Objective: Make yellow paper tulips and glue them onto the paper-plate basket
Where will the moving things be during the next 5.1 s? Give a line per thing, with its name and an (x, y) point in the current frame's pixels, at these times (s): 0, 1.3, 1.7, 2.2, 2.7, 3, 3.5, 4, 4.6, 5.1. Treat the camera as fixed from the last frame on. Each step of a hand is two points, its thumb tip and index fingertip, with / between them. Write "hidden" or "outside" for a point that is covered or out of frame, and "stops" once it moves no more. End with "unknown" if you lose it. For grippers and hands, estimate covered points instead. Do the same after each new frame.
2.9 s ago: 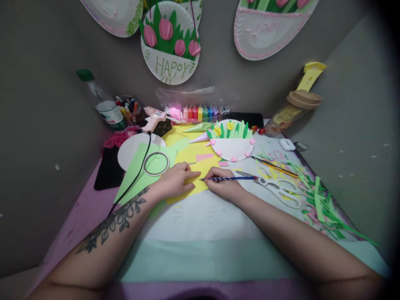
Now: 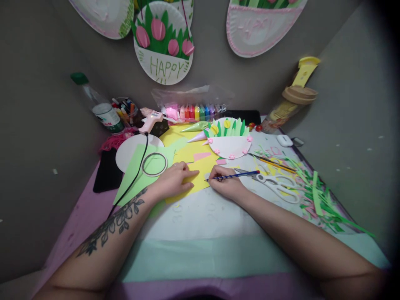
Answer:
blue patterned pencil: (233, 176) (229, 178) (232, 176) (236, 176) (232, 176) (232, 175) (232, 173) (232, 172) (225, 175) (225, 174)
right hand: (213, 181)/(212, 182) (212, 187)/(210, 189) (213, 186)/(212, 187) (215, 184)/(215, 186) (214, 185)/(213, 187) (211, 179)/(210, 180) (212, 180)/(212, 180) (213, 183)/(213, 184) (206, 179)/(203, 180) (206, 181)/(204, 182)

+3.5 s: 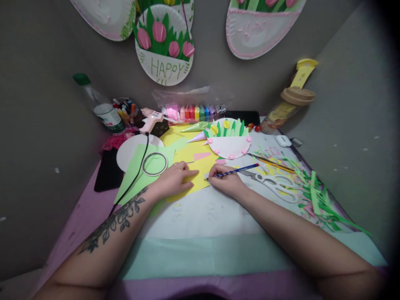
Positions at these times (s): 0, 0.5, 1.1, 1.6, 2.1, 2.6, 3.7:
right hand: (212, 179)/(212, 180) (213, 182)/(212, 183) (205, 179)/(203, 180) (205, 181)/(204, 181) (208, 183)/(205, 183) (211, 183)/(210, 183) (206, 177)/(204, 177)

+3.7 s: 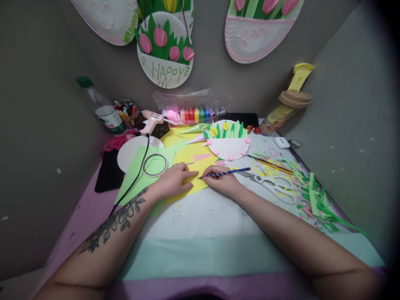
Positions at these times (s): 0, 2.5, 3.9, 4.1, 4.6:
blue patterned pencil: (225, 173) (195, 173) (197, 170) stops
yellow paper sheet: (193, 167) (193, 167) (175, 134) (165, 131) (168, 129)
white-handled scissors: (265, 182) hidden (258, 178) (260, 180) (278, 176)
left hand: (192, 185)/(200, 174) (173, 179)/(180, 181) (184, 149)/(184, 147) (177, 145)/(176, 144) (174, 139)/(170, 143)
right hand: (205, 178)/(204, 178) (194, 175)/(188, 169) (278, 186)/(272, 183) (279, 188)/(274, 184) (280, 183)/(277, 179)

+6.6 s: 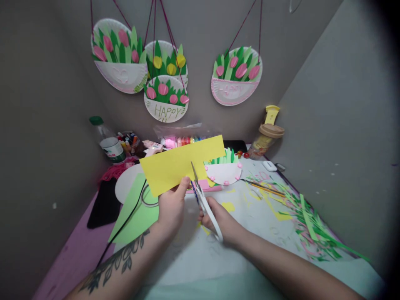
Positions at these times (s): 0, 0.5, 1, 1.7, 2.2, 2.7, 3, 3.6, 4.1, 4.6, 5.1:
yellow paper sheet: (181, 163) (182, 164) (182, 164) (172, 154) (181, 160) (184, 161) (182, 160) (181, 159) (173, 161) (175, 169) (174, 170)
white-handled scissors: (202, 198) (201, 198) (202, 198) (207, 199) (209, 197) (210, 196) (210, 195) (208, 195) (210, 192) (215, 185) (214, 192)
left hand: (187, 178)/(187, 184) (188, 178)/(187, 185) (186, 178)/(186, 184) (167, 163)/(165, 162) (172, 167)/(174, 164) (180, 170)/(180, 163) (186, 177)/(183, 167) (184, 178)/(182, 169) (179, 174)/(175, 172) (184, 179)/(178, 175) (191, 178)/(182, 180)
right hand: (201, 221)/(202, 211) (199, 221)/(203, 212) (198, 221)/(203, 213) (211, 226)/(213, 214) (210, 221)/(212, 210) (211, 220)/(213, 209) (212, 217)/(212, 208) (214, 219)/(215, 211) (213, 214)/(214, 205) (213, 200)/(216, 198) (211, 212)/(213, 204)

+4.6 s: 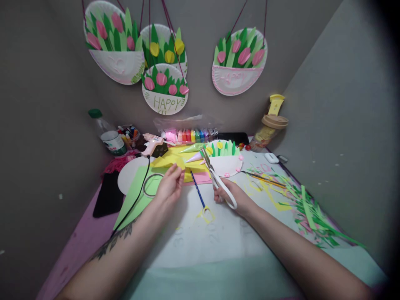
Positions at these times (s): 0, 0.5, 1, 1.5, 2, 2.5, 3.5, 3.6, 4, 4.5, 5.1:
white-handled scissors: (215, 177) (214, 183) (209, 188) stops
small yellow paper cutout: (181, 166) (187, 168) (193, 171) (192, 170) stops
left hand: (184, 171)/(178, 168) (190, 170)/(181, 171) (199, 174)/(193, 175) (198, 174)/(193, 178) (198, 175)/(192, 179) (197, 175)/(191, 179) (196, 173)/(191, 180) (195, 172)/(189, 180) (192, 169)/(187, 175) (196, 172)/(189, 182) (194, 173)/(186, 182)
right hand: (213, 191)/(216, 189) (211, 202)/(213, 195) (207, 208)/(207, 199) (207, 208)/(207, 199) (208, 208)/(207, 199) (209, 208)/(208, 200) (211, 210)/(210, 202) stops

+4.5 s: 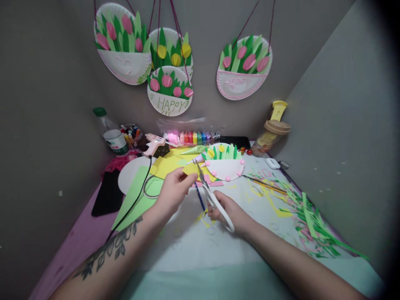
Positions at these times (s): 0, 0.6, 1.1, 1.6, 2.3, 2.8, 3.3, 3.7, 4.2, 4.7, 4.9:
left hand: (198, 174)/(191, 184) (196, 175)/(188, 184) (196, 175)/(189, 184) (195, 176)/(187, 183) (195, 177)/(190, 183) (192, 174)/(189, 180) (189, 169)/(186, 175) (195, 173)/(189, 181) (194, 173)/(183, 181) stops

